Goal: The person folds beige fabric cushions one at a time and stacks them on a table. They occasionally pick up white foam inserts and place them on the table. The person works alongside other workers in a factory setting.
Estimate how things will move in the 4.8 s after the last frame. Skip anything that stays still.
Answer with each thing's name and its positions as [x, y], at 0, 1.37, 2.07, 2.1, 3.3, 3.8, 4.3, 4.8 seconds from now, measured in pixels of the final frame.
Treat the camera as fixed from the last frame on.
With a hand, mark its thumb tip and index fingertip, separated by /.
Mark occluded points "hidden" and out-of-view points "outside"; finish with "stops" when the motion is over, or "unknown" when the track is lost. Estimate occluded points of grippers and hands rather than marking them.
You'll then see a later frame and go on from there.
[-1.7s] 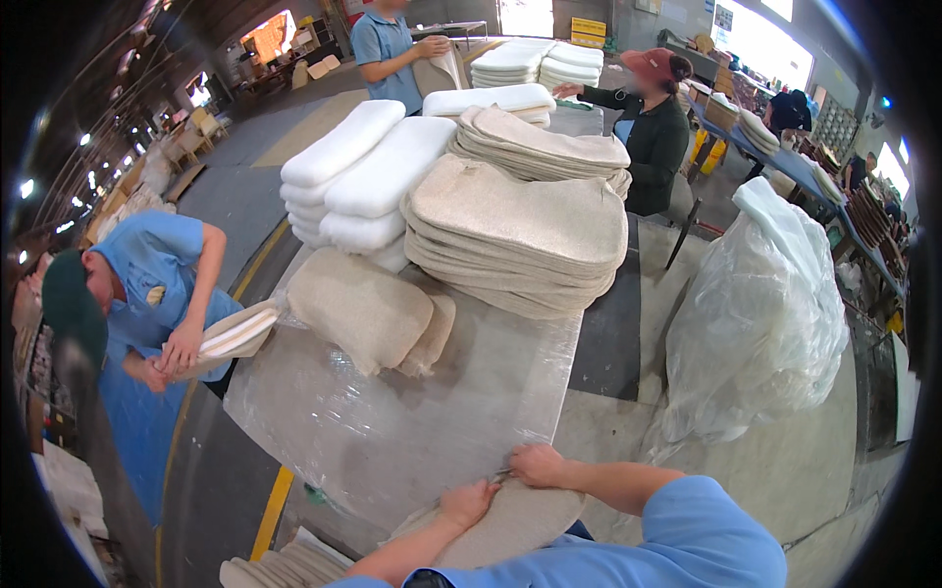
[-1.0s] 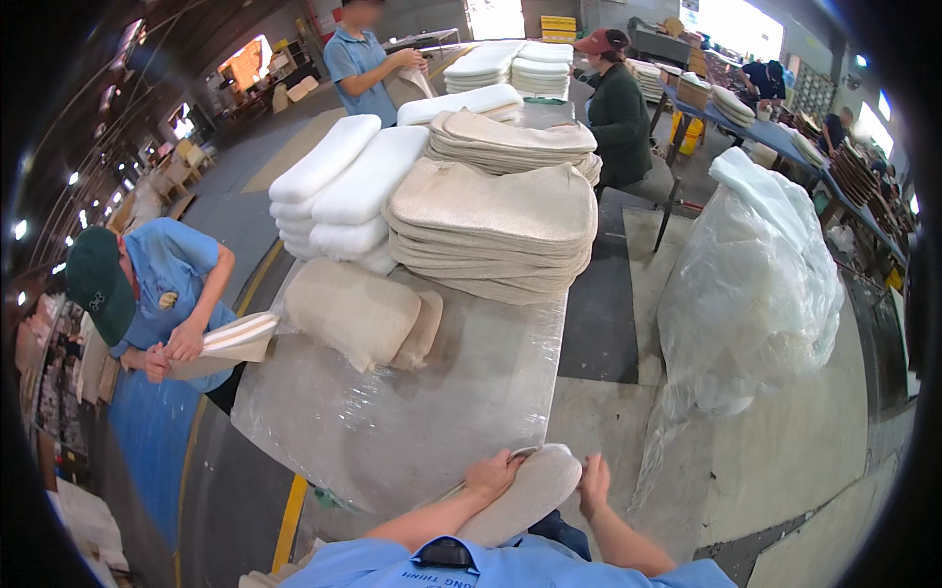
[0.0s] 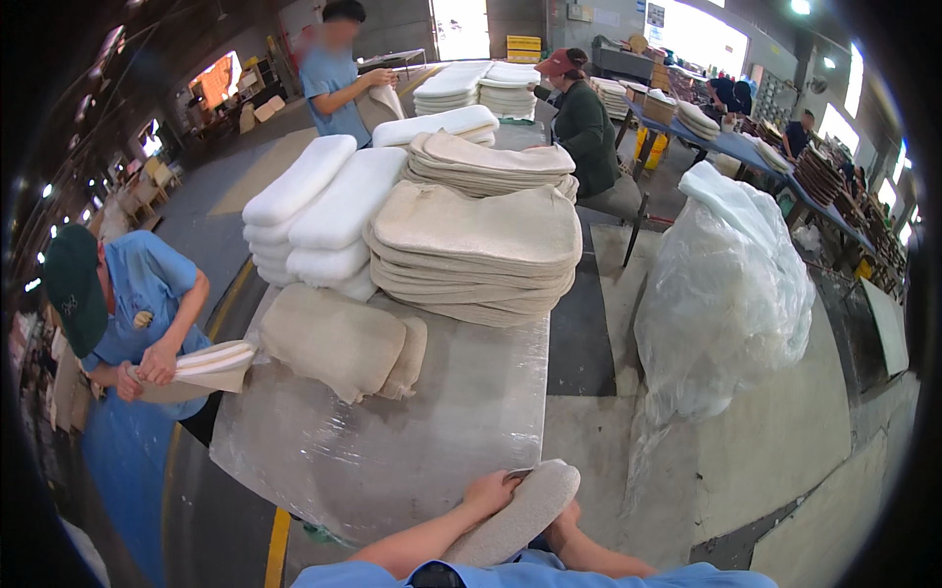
beige fabric-covered cushion: [511, 517] [514, 515] [519, 559] [520, 557] [542, 557] [538, 564] [538, 568] [535, 561]
left hand: [518, 476]/[509, 477] [517, 473]/[509, 475] [538, 503]/[533, 506] [541, 501]/[534, 504] [569, 503]/[557, 510] [568, 510]/[553, 520] [567, 514]/[551, 527] [566, 515]/[548, 527]
right hand: [571, 480]/[548, 484] [548, 474]/[542, 479] [561, 511]/[552, 516] [566, 509]/[557, 514] [579, 504]/[578, 503] [575, 514]/[575, 518] [570, 525]/[563, 530] [570, 521]/[561, 526]

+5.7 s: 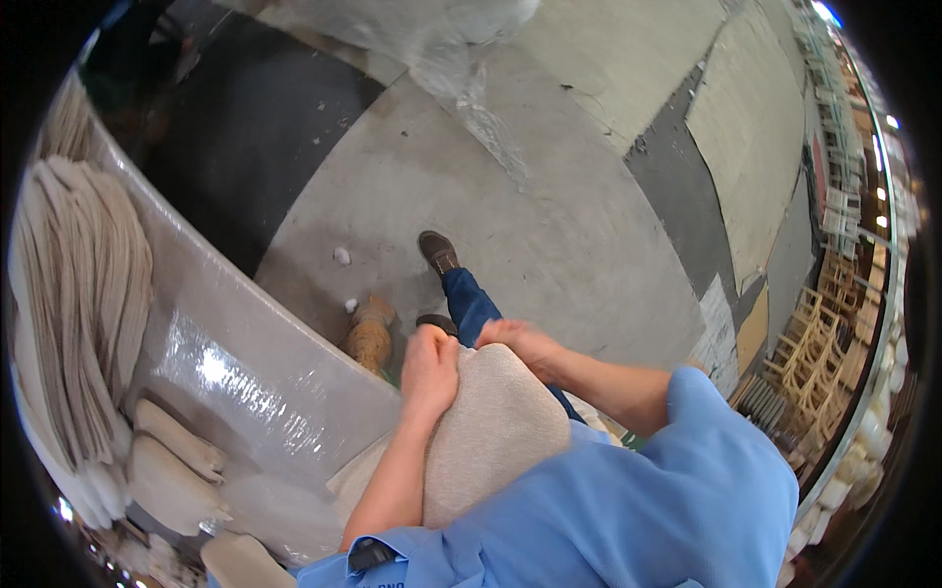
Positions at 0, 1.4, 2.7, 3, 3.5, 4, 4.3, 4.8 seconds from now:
beige fabric-covered cushion: [483, 438] [385, 432] [343, 500] [363, 478] [384, 440] [390, 438] [407, 413] [437, 403]
left hand: [455, 338]/[450, 339] [392, 521]/[347, 497] [191, 571]/[173, 546] [257, 480]/[268, 464] [259, 432]/[269, 414] [363, 427]/[385, 415] [373, 403]/[381, 391] [392, 380]/[378, 378]
right hand: [493, 321]/[481, 330] [426, 248]/[396, 253] [459, 504]/[400, 463] [478, 499]/[430, 455] [462, 515]/[435, 470] [457, 386]/[441, 376] [442, 351]/[425, 350] [451, 340]/[426, 338]

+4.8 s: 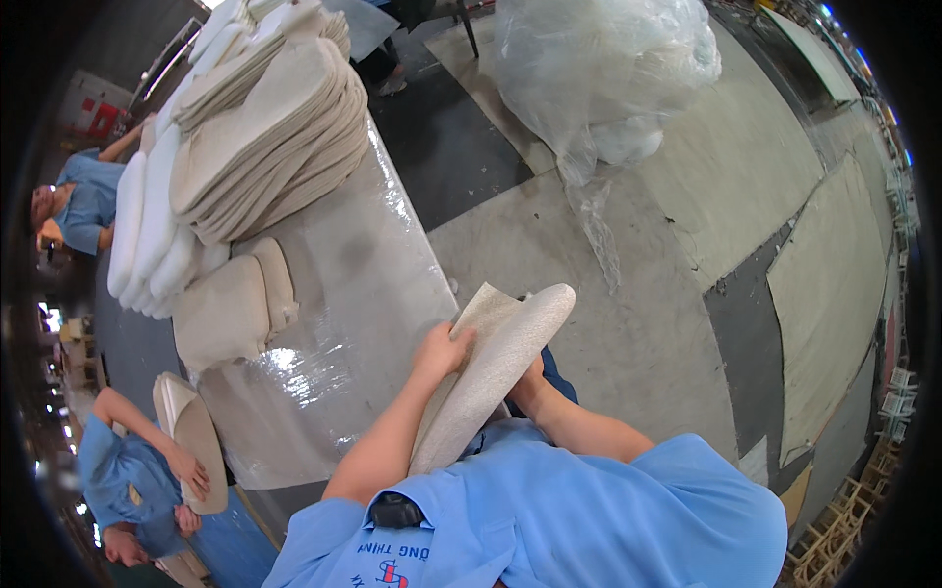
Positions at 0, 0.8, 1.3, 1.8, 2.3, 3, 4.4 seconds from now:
beige fabric-covered cushion: [486, 375] [497, 371] [492, 381] [514, 372] [517, 380] [374, 379] [414, 335]
strip of white batting: hidden hidden hidden hidden hidden [327, 305] [363, 227]
left hand: [467, 329]/[455, 330] [470, 320]/[460, 333] [436, 369]/[430, 373] [514, 307]/[497, 311] [522, 313]/[517, 323] [322, 328]/[351, 313] [328, 286]/[353, 260]
right hand: [519, 333]/[502, 325] [519, 330]/[504, 327] [508, 342]/[506, 334] [545, 307]/[521, 307] [543, 308]/[519, 309] [355, 318]/[354, 291] [361, 239]/[352, 201]

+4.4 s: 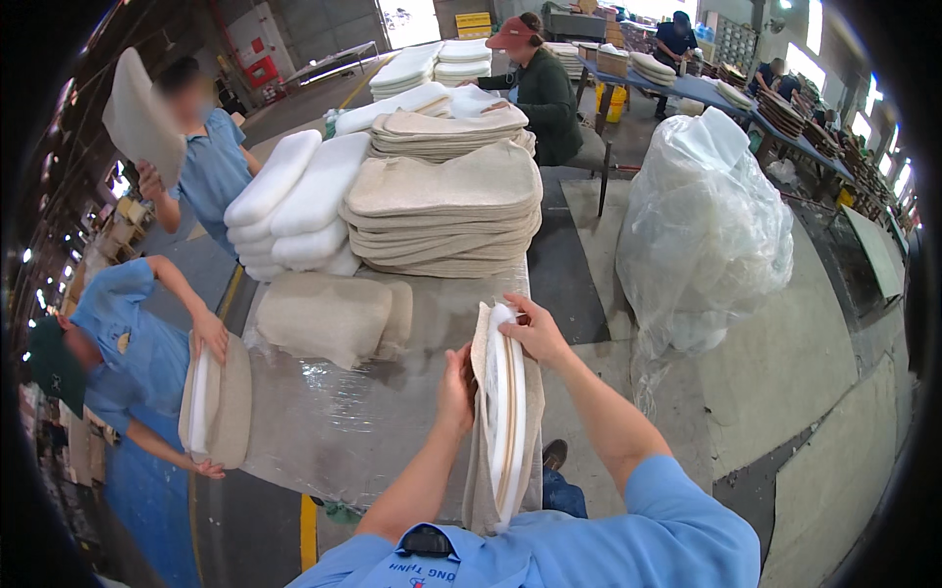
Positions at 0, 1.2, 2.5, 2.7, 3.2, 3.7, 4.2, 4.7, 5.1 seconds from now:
beige fabric-covered cushion: [502, 419] [485, 406] [490, 407] [480, 410] [484, 404] [481, 404] [425, 421] [447, 388] [456, 396]
strip of white batting: [502, 320] [503, 327] [465, 312] [450, 369] [454, 326] [463, 356] [407, 351] [438, 498] [475, 344]
left hand: [457, 349]/[479, 341] [464, 290]/[477, 305] [456, 289]/[480, 299] [446, 289]/[465, 304] [447, 290]/[471, 298] [441, 379]/[462, 374] [454, 501]/[421, 474] [469, 483]/[435, 454] [457, 483]/[431, 453]
right hand: [499, 329]/[501, 297] [519, 303]/[517, 302] [483, 308]/[473, 297] [484, 353]/[468, 344] [481, 330]/[464, 315] [486, 349]/[473, 333] [429, 352]/[414, 338] [457, 481]/[444, 468] [500, 353]/[492, 337]

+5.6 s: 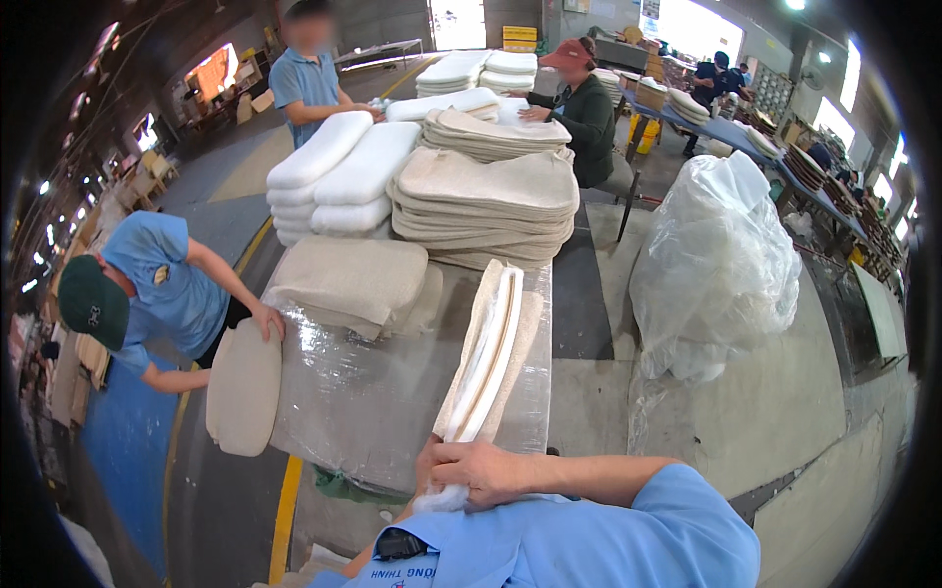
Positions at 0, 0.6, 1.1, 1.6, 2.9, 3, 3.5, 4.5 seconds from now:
beige fabric-covered cushion: [487, 360] [501, 377] [521, 374] [524, 369] [525, 363] [523, 364] [517, 365] [533, 361]
strip of white batting: [442, 501] [474, 361] [472, 400] [464, 387] hidden hidden hidden hidden
left hand: [472, 457]/[460, 435] [502, 475]/[478, 431] [509, 450]/[479, 414] [460, 388]/[454, 375] [535, 438]/[494, 416] [528, 434]/[492, 413] [529, 427]/[494, 407] [548, 436]/[518, 409]
right hand: [459, 482]/[436, 469] [494, 370]/[490, 355] [494, 398]/[490, 379] [498, 398]/[489, 382] [490, 378]/[477, 357] [486, 379]/[474, 358] [481, 376]/[470, 361] [512, 402]/[498, 393]

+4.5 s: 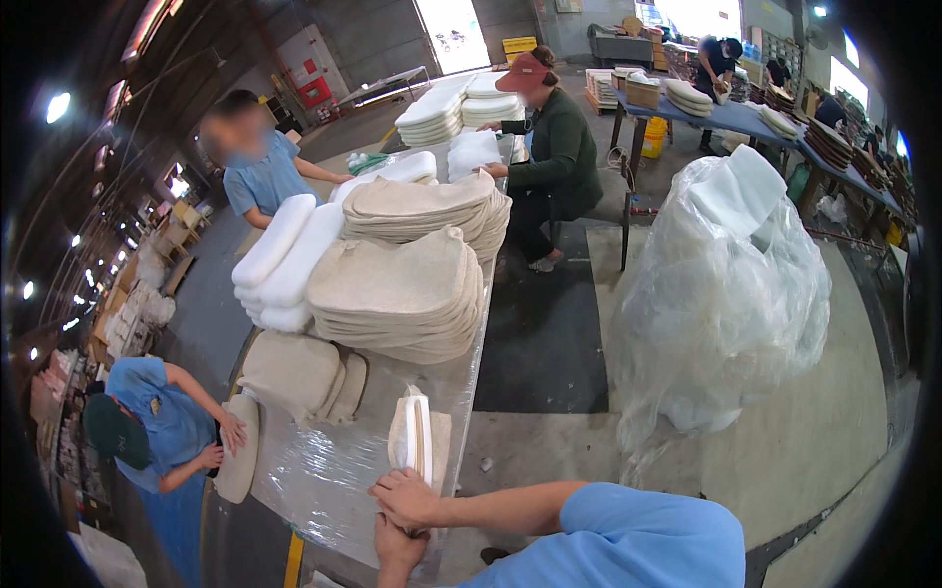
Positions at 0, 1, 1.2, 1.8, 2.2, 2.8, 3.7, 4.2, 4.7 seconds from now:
beige fabric-covered cushion: [418, 463] [369, 450] [366, 437] hidden hidden hidden hidden hidden hidden
thin white batting sheet: [473, 154] [473, 154] [473, 154] [477, 141] [471, 140] [473, 138] [471, 136] [474, 117] [474, 117]
left hand: [429, 531]/[400, 505] [388, 506]/[365, 502] [387, 481]/[366, 481] [394, 345]/[372, 356] [394, 334]/[372, 346] [388, 333]/[366, 343] [393, 338]/[369, 347] stops
right hand: [380, 503]/[372, 493] [515, 200]/[509, 200] [513, 180]/[512, 184] [480, 165]/[482, 174] [473, 171]/[475, 178] [484, 179]/[486, 184] [486, 183]/[488, 189] [496, 178]/[499, 182] [496, 178]/[505, 170]

